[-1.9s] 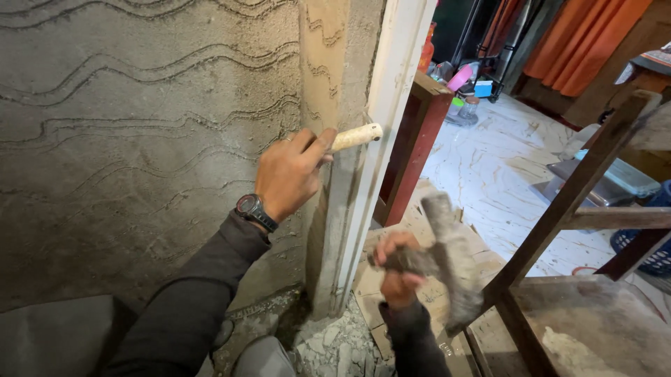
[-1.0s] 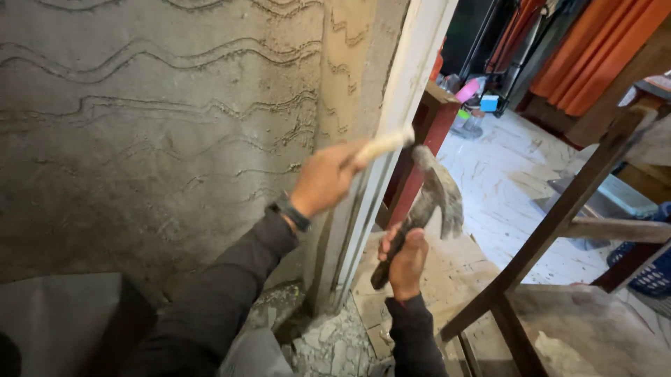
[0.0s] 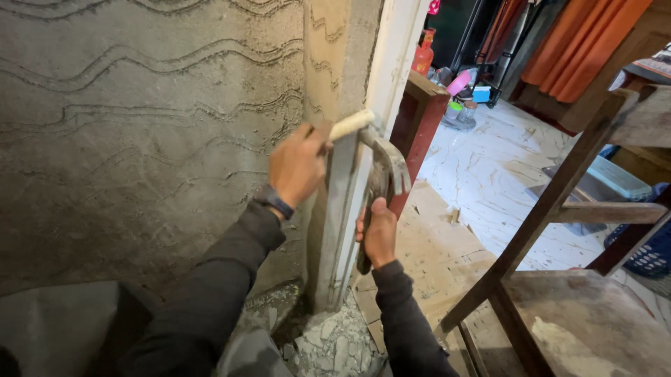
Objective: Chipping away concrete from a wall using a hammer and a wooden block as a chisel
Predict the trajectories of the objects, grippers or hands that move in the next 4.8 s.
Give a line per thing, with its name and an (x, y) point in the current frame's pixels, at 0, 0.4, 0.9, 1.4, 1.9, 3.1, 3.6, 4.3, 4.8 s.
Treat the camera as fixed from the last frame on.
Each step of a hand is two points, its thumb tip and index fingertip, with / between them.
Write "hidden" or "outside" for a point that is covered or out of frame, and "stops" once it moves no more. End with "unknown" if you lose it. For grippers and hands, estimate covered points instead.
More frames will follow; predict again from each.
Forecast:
claw hammer with dark handle: (379, 186) (396, 181) (388, 188) (414, 213) (418, 228) (370, 195) (380, 196) (395, 219) (369, 192)
cream stick chisel with nail tip: (346, 127) (343, 127) (336, 128) (362, 224) (363, 209) (337, 138) (334, 133) (348, 140) (343, 142)
left hand: (332, 141)/(329, 132) (328, 146)/(326, 127) (324, 144)/(324, 125) (343, 235)/(349, 219) (339, 214)/(346, 202) (325, 157)/(321, 138) (324, 147)/(329, 141) (335, 159)/(332, 139) (328, 161)/(327, 144)
right hand: (383, 196)/(363, 217) (400, 198)/(365, 216) (391, 205)/(360, 223) (390, 227)/(383, 207) (391, 232)/(396, 212) (371, 206)/(348, 233) (371, 206)/(360, 229) (396, 238)/(366, 249) (372, 203)/(352, 238)

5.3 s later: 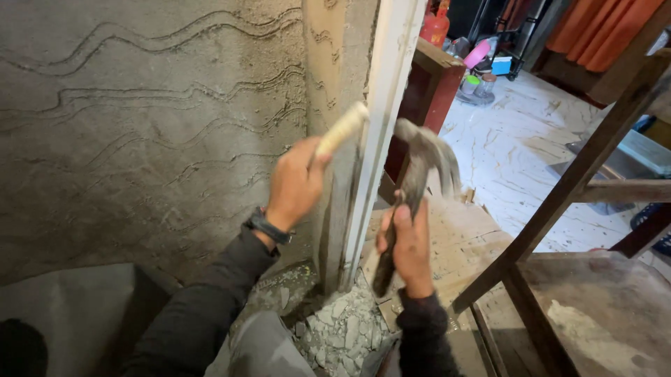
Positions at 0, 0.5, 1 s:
claw hammer with dark handle: (413, 186) (423, 207) (449, 250)
cream stick chisel with nail tip: (340, 132) (361, 141) (388, 247)
left hand: (326, 153)/(326, 144) (345, 162)/(350, 157) (364, 265)/(374, 254)
right hand: (409, 203)/(394, 191) (432, 233)/(404, 221) (423, 265)/(428, 230)

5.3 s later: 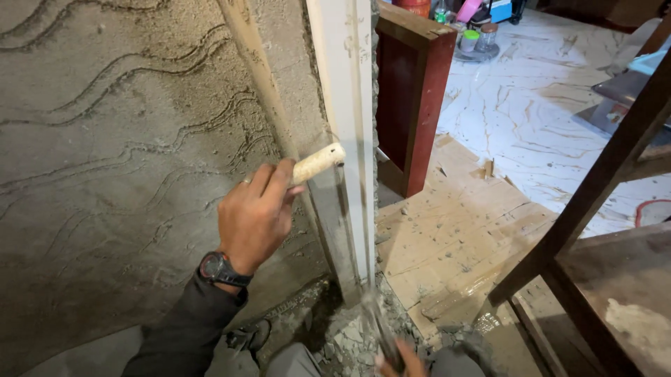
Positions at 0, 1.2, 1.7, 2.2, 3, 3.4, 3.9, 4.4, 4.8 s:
claw hammer with dark handle: (384, 335) (404, 248) (393, 293) (394, 301) (399, 242) (468, 268) (446, 266) (355, 216) (364, 181)
cream stick chisel with nail tip: (312, 165) (341, 202) (316, 177) (316, 173) (321, 185) (303, 148) (305, 152) stops
left hand: (297, 183)/(290, 158) (321, 218)/(331, 214) (303, 190)/(293, 169) (302, 190)/(294, 170) (319, 184)/(339, 190) (301, 174)/(309, 173) (302, 176)/(296, 168) (296, 177)/(291, 177) (297, 178)/(286, 176)
right hand: (383, 354)/(385, 329) (408, 273)/(382, 278) (398, 309)/(374, 314) (376, 275)/(352, 281) (405, 254)/(373, 272) (465, 296)/(437, 287) (435, 290)/(412, 255) (352, 244)/(364, 263) (372, 212)/(388, 237)

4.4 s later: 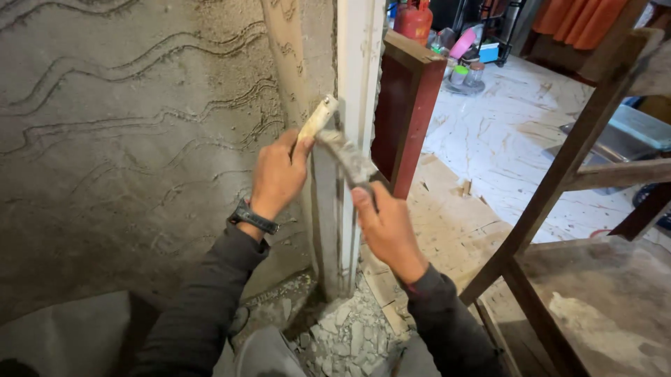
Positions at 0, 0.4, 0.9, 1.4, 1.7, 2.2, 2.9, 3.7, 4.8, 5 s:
claw hammer with dark handle: (354, 170) (364, 138) (386, 128) (399, 223) (398, 221) (379, 111) (411, 212) outside (399, 330) (403, 305)
cream stick chisel with nail tip: (315, 124) (313, 123) (312, 122) (311, 148) (307, 111) (316, 111) (309, 108) (361, 225) (357, 341) (335, 245)
left hand: (308, 139)/(302, 143) (308, 141)/(297, 142) (309, 142)/(297, 145) (303, 160)/(300, 179) (300, 129)/(291, 132) (310, 126)/(296, 133) (301, 127)/(305, 136) (349, 221)/(353, 217) (353, 350)/(354, 350) (329, 261)/(330, 242)
right hand: (351, 189)/(359, 211) (370, 159)/(380, 187) (379, 151)/(376, 179) (405, 223)/(394, 252) (404, 225)/(390, 249) (382, 136)/(380, 165) (417, 216)/(403, 250) (358, 373)/outside (393, 360)/(391, 348) (393, 332)/(394, 317)

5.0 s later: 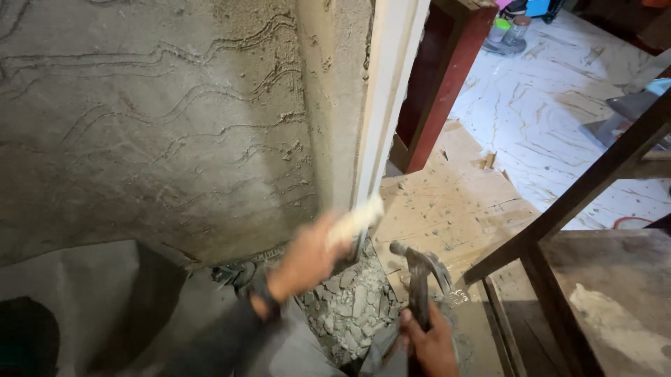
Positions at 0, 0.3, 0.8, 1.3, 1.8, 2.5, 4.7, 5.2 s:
claw hammer with dark handle: (418, 291) (429, 271) (561, 124) (468, 101) (490, 168) (442, 94) (389, 302) (444, 286)
cream stick chisel with nail tip: (353, 223) (360, 86) (366, 60) (366, 72) (369, 103) (363, 70) (345, 329) (390, 293)
left hand: (345, 241)/(348, 219) (346, 107)/(345, 108) (348, 81)/(346, 88) (348, 90)/(344, 82) (349, 124)/(341, 136) (346, 91)/(335, 100) (340, 340)/(341, 331) (377, 313)/(376, 286)
right hand: (405, 318)/(407, 302) (416, 291)/(416, 278) (506, 159)/(640, 104) (451, 140)/(493, 73) (474, 195)/(505, 122) (428, 134)/(455, 69) (372, 316)/(360, 304) (414, 285)/(406, 277)

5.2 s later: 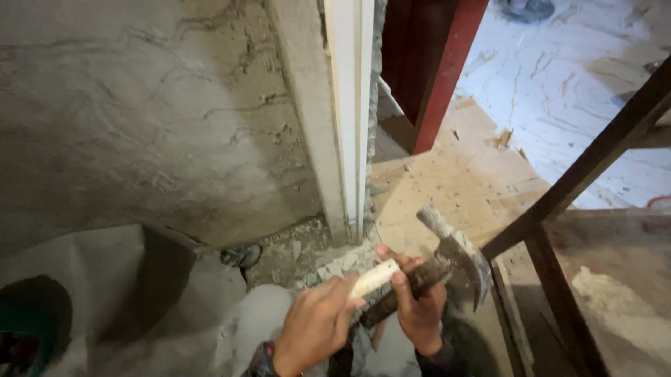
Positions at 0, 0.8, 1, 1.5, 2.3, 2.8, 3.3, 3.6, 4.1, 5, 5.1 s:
claw hammer with dark handle: (428, 274) (428, 239) (408, 243) (403, 232) (373, 160) (398, 211) (384, 220) (404, 233) (388, 187) (385, 175) (378, 167)
cream stick chisel with nail tip: (370, 281) (324, 103) (319, 97) (322, 96) (326, 99) (325, 106) (322, 94) (321, 93) (323, 91) (319, 88) (317, 89)
left hand: (355, 302)/(356, 274) (313, 126)/(311, 102) (311, 120)/(306, 92) (313, 120)/(308, 95) (309, 124)/(309, 95) (307, 126)/(311, 105) (304, 118)/(306, 95) (304, 120)/(304, 96) (306, 119)/(306, 97) (303, 111)/(305, 95) (302, 113)/(306, 107)
right hand: (396, 273)/(389, 264) (401, 255)/(402, 244) (385, 261)/(390, 260) (405, 230)/(371, 218) (364, 180)/(365, 154) (404, 228)/(371, 227) (386, 234)/(363, 231) (397, 252)/(364, 226) (400, 203)/(354, 192) (397, 194)/(355, 185) (390, 182)/(350, 186)

